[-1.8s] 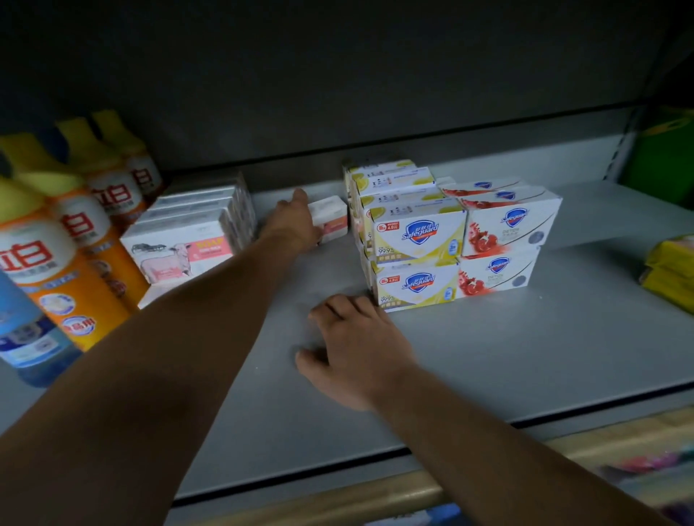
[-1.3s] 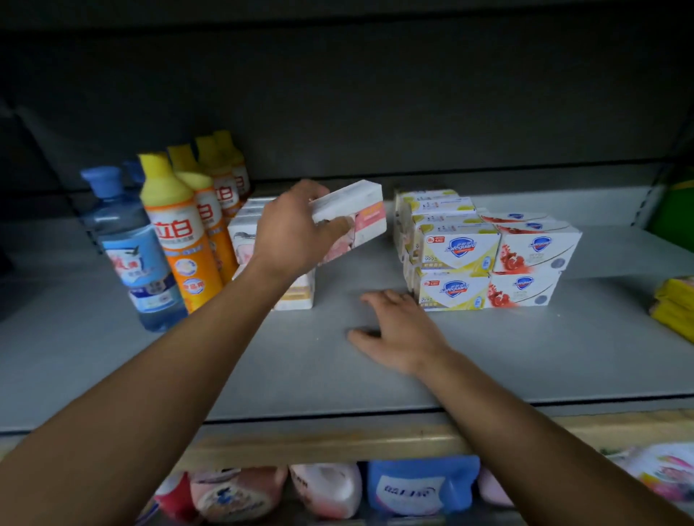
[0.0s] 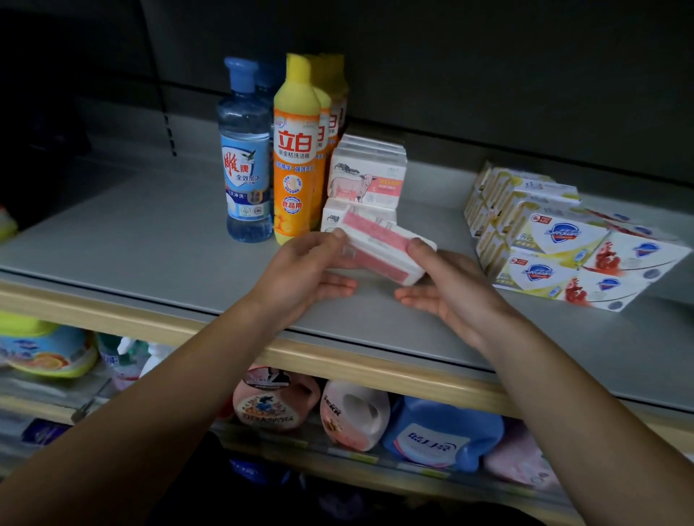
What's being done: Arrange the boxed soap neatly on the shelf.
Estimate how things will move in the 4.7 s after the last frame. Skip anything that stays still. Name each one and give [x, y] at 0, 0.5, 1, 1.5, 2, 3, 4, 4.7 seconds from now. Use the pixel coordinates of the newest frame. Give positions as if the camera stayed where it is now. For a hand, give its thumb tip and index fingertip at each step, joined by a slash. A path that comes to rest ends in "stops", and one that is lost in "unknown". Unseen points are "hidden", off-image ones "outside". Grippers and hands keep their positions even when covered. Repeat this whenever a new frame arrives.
pink and white soap box: [382, 246] [340, 251] [324, 260] [375, 252] [388, 221] [362, 192] stops
yellow and white Safeguard soap box: [558, 233] [558, 233] [558, 233] [558, 233] [558, 233] [558, 233] [556, 236] [490, 293]
left hand: [341, 227]/[347, 243] [314, 211]/[341, 225] [314, 210]/[341, 218] [346, 247]/[352, 238] [333, 251]/[324, 237] [329, 288]/[324, 260] [533, 243]/[538, 197] [470, 286]/[468, 277]
right hand: [404, 243]/[397, 256] [346, 295]/[348, 227] [322, 318]/[330, 255] [400, 258]/[408, 233] [398, 220]/[399, 209] [380, 202]/[393, 170] [544, 333]/[552, 321] [501, 326]/[514, 258]

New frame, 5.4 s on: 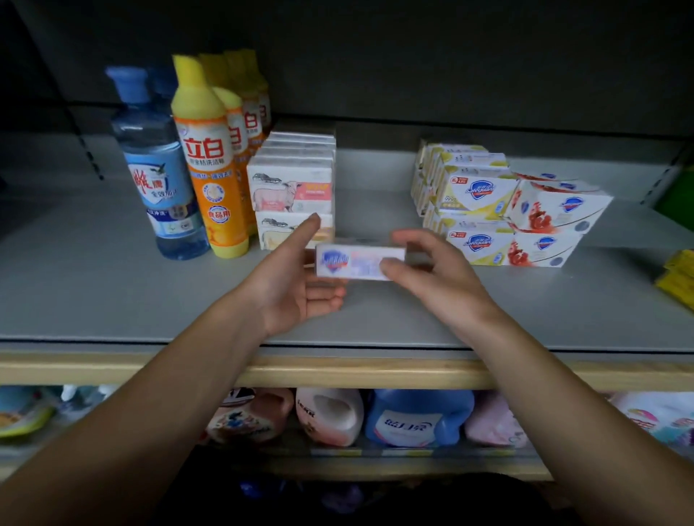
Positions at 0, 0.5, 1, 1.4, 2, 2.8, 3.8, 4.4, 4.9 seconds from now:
yellow and white Safeguard soap box: [360, 261] [325, 257] [342, 241] [371, 277] [381, 223] [357, 178] stops
yellow and white Safeguard soap box: [478, 244] [478, 244] [478, 244] [478, 244] [478, 244] [478, 244] [478, 244] [476, 244] [437, 263]
left hand: [325, 219]/[348, 261] [296, 217]/[339, 227] [317, 233]/[339, 227] [352, 279]/[339, 267] [330, 174]/[317, 149] [321, 167]/[313, 153] [401, 244]/[397, 214] [453, 250]/[440, 223] [407, 247]/[407, 253]
right hand: [377, 262]/[384, 246] [333, 290]/[330, 247] [371, 252]/[376, 206] [388, 277]/[387, 245] [383, 221]/[386, 195] [357, 178]/[356, 162] [461, 300]/[470, 283] [476, 305]/[486, 290] [463, 305]/[477, 239]

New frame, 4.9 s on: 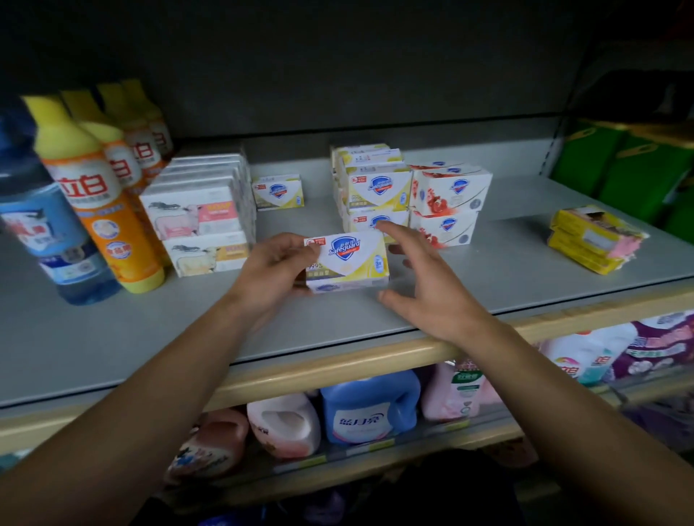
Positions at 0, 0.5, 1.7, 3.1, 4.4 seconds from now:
yellow and white Safeguard soap box: [346, 260] [334, 251] [300, 236] [296, 200] [278, 195]
left hand: [314, 250]/[317, 256] [295, 237]/[299, 267] [300, 242]/[288, 207] [296, 199]/[298, 179] [321, 189]/[317, 181]
right hand: [375, 295]/[376, 231] [367, 235]/[353, 263] [324, 240]/[323, 208] [348, 188]/[356, 163] [368, 194]/[360, 162]

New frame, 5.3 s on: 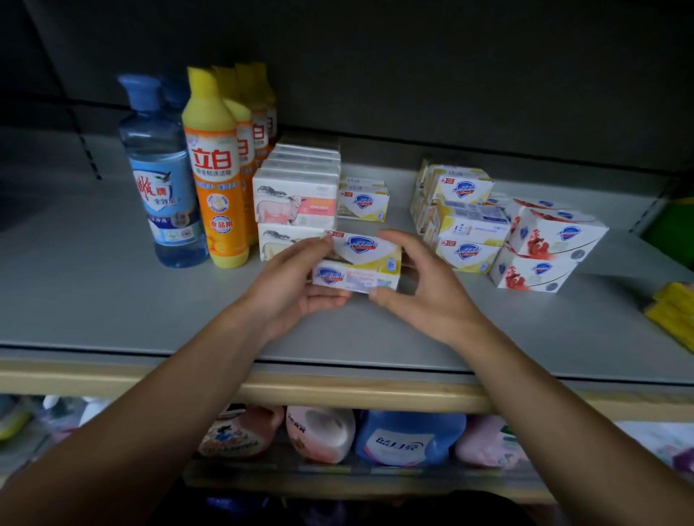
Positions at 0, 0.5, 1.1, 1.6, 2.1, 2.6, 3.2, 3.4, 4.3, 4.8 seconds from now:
yellow and white Safeguard soap box: [358, 261] [362, 269] [319, 264] [367, 268] [370, 233] [361, 210] stops
yellow and white Safeguard soap box: [474, 220] [474, 220] [474, 220] [474, 220] [474, 220] [474, 220] [474, 220] [474, 220] [387, 263] [385, 256]
left hand: [333, 241]/[342, 251] [333, 234]/[344, 262] [302, 223]/[346, 231] [352, 255]/[355, 247] [336, 192]/[318, 170] [330, 188]/[317, 172] [333, 194]/[317, 172] [338, 194]/[323, 163] [369, 249]/[370, 242] [358, 233]/[362, 263]
right hand: [370, 296]/[374, 241] [378, 274]/[384, 254] [312, 302]/[299, 269] [377, 275]/[383, 240] [388, 234]/[390, 210] [373, 214]/[371, 188] [364, 200]/[372, 177] [413, 199]/[416, 178] [402, 259]/[398, 235] [412, 264]/[417, 244]

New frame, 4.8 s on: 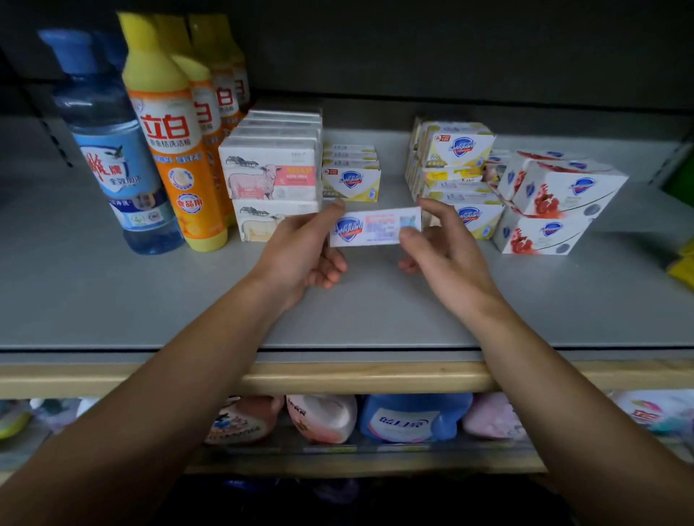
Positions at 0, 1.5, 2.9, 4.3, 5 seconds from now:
yellow and white Safeguard soap box: [375, 227] [376, 228] [353, 187] [352, 177] [352, 177]
yellow and white Safeguard soap box: [470, 217] [470, 217] [470, 217] [338, 219] [335, 230]
left hand: [341, 201]/[348, 235] [368, 213]/[353, 201] [323, 156]/[306, 140] [315, 210]/[315, 202] [306, 202]/[320, 223]
right hand: [402, 232]/[408, 210] [386, 254]/[393, 215] [350, 187]/[343, 161] [357, 261]/[362, 196] [361, 245]/[374, 196]

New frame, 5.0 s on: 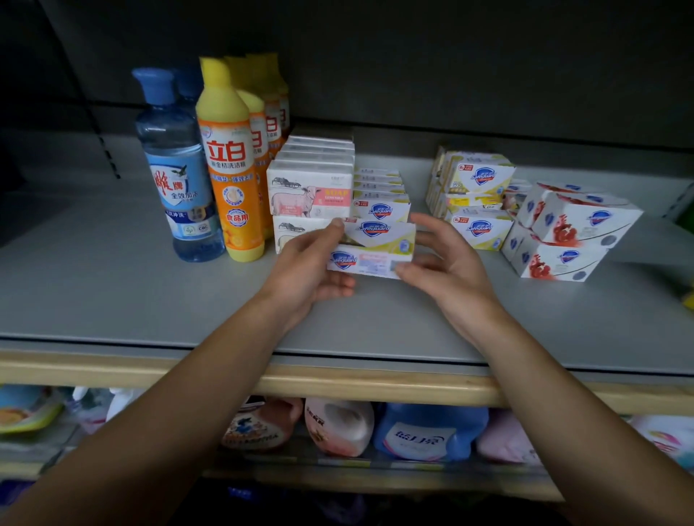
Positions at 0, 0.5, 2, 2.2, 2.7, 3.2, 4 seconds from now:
yellow and white Safeguard soap box: [369, 248] [343, 242] [381, 219] [379, 219] [391, 216] stops
yellow and white Safeguard soap box: [478, 229] [478, 229] [478, 229] [478, 229] [478, 229] [480, 227] [446, 258]
left hand: [344, 222]/[354, 242] [308, 202]/[363, 213] [358, 197]/[341, 167] [356, 194]/[341, 168] [383, 199]/[370, 159] [467, 237]/[458, 200] [423, 258]/[423, 240]
right hand: [394, 263]/[406, 219] [343, 279]/[339, 247] [384, 225]/[388, 199] [384, 225]/[388, 199] [440, 253]/[450, 226] [464, 287]/[470, 265] [457, 296]/[474, 227]

